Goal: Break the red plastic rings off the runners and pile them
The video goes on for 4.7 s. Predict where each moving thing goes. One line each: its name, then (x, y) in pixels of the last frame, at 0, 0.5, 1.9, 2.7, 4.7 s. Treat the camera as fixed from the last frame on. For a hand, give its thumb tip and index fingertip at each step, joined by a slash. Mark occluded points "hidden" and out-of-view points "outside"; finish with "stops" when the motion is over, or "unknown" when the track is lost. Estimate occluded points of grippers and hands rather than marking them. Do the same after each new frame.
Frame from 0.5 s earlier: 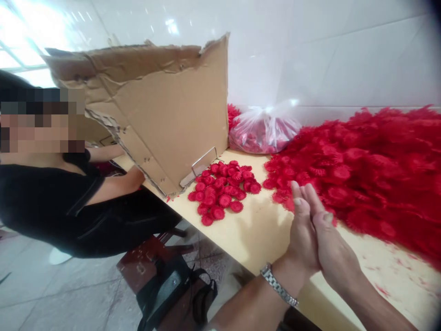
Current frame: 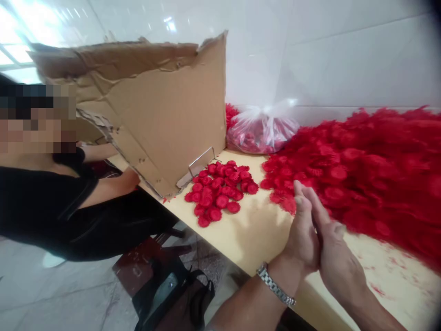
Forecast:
left hand: (295, 194)/(304, 181) (289, 193)/(303, 180) (307, 222)/(312, 215) (304, 234)/(314, 227) (273, 201)/(296, 191)
right hand: (321, 215)/(306, 188) (314, 208)/(303, 180) (341, 189)/(311, 177) (292, 233)/(290, 224) (285, 215)/(275, 187)

